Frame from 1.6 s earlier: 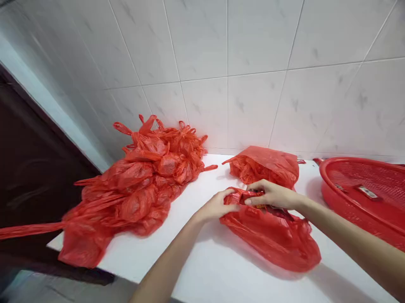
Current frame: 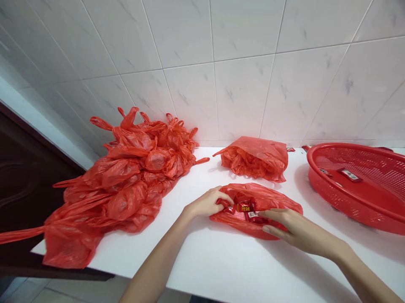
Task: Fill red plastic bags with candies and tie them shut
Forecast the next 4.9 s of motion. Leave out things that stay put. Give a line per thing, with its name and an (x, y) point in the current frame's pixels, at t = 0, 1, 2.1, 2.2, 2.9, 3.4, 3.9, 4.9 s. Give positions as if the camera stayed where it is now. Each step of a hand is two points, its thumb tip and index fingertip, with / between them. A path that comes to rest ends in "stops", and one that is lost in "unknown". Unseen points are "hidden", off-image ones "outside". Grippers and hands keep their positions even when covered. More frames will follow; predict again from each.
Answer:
small red and white wrapped candy: hidden hidden hidden hidden (251, 199) (244, 195) (240, 195) (241, 205)
left hand: (219, 206)/(235, 206) (241, 205)/(243, 203) (238, 200)/(241, 195) (237, 200)/(241, 195) (233, 195)/(237, 190) (242, 186)/(245, 195) (233, 182)/(233, 199) (235, 187)/(232, 205)
right hand: (263, 224)/(255, 224) (258, 217)/(255, 213) (260, 204)/(262, 209) (260, 205)/(261, 207) (254, 192)/(249, 194) (245, 193)/(246, 179) (246, 192)/(248, 203) (243, 203)/(249, 214)

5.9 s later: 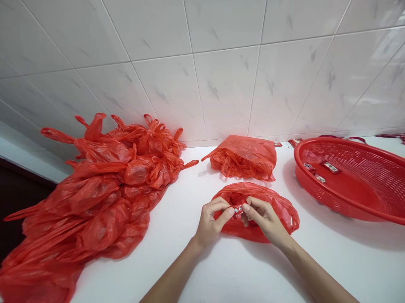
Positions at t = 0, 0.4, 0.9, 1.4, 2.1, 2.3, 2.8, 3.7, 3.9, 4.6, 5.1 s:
red plastic bag: (254, 211) (254, 211) (254, 211) (254, 211) (261, 200) (270, 201) (298, 224) (239, 185) (236, 184) (240, 181) (243, 179)
small red and white wrapped candy: (238, 210) (238, 210) (228, 213) (228, 213) hidden hidden hidden hidden hidden hidden hidden
left hand: (233, 208)/(236, 218) (233, 207)/(234, 217) (199, 187)/(194, 180) (140, 209)/(137, 201) (217, 138)/(217, 129) (230, 100)/(227, 100) (308, 143)/(277, 162) (234, 147)/(238, 138) (232, 146)/(235, 136) (233, 164)/(239, 170) (240, 141)/(249, 150)
right hand: (242, 205)/(248, 217) (243, 204)/(248, 220) (286, 202)/(287, 186) unknown

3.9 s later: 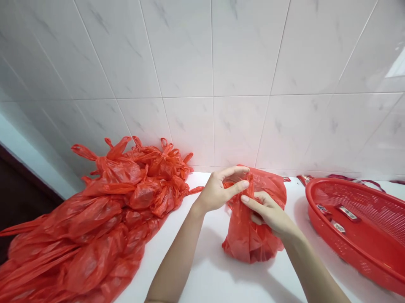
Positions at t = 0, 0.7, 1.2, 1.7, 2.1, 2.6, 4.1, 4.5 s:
red plastic bag: (251, 227) (255, 224) (257, 221) (255, 217) (252, 214) (232, 201) hidden (147, 144)
left hand: (248, 184)/(250, 172) (246, 201)/(253, 209) (254, 177)/(262, 187) (256, 184)/(256, 191) (255, 180)/(252, 185) (225, 166)/(219, 174) unknown
right hand: (240, 196)/(254, 214) (252, 181)/(240, 186) (257, 185)/(248, 192) (263, 190)/(252, 174) (268, 197)/(252, 195) (251, 210)/(247, 221) (332, 201)/(328, 196) (316, 201)/(307, 195)

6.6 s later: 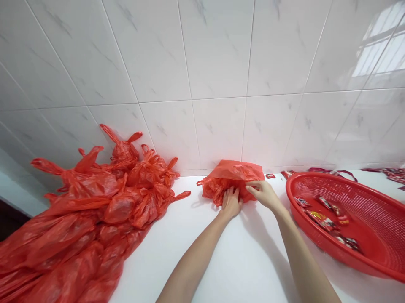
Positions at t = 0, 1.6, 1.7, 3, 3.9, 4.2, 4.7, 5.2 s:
red plastic bag: (232, 194) (277, 178) (283, 177) (202, 190) (227, 187) (219, 209) (233, 211) (229, 210)
left hand: (241, 200)/(240, 188) (246, 178)/(239, 171) unknown
right hand: (246, 187)/(244, 192) (292, 164)/(287, 170) (298, 163)/(293, 170) (263, 174)/(263, 173) (253, 199)/(244, 187) (244, 212)/(231, 192) (264, 210)/(251, 186) (242, 221)/(232, 223)

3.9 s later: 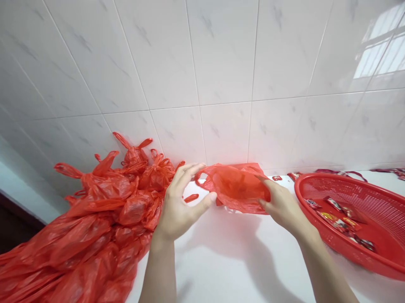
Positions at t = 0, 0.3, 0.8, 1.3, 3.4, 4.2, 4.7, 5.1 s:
red plastic bag: (235, 189) (230, 210) (243, 212) (238, 212) (272, 254) (255, 243) stops
left hand: (212, 195)/(206, 168) (239, 225)/(245, 236) (224, 236)/(225, 229) (233, 230)/(228, 226) (247, 261)/(249, 258) unknown
right hand: (264, 198)/(254, 187) (255, 211)/(242, 192) (274, 209)/(260, 186) (253, 221)/(243, 223) (317, 200)/(304, 174) unknown

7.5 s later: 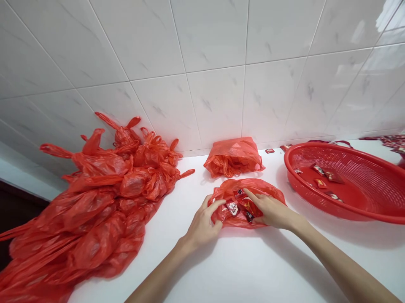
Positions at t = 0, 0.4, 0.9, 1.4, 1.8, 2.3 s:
left hand: (215, 221)/(227, 202) (215, 209)/(223, 192) (221, 216)/(231, 207) (224, 215)/(225, 220) (237, 204)/(237, 199) (244, 199)/(243, 202)
right hand: (258, 220)/(243, 190) (260, 197)/(242, 182) (249, 219)/(243, 208) (255, 213)/(241, 198) (242, 202)/(238, 195) (243, 200)/(245, 206)

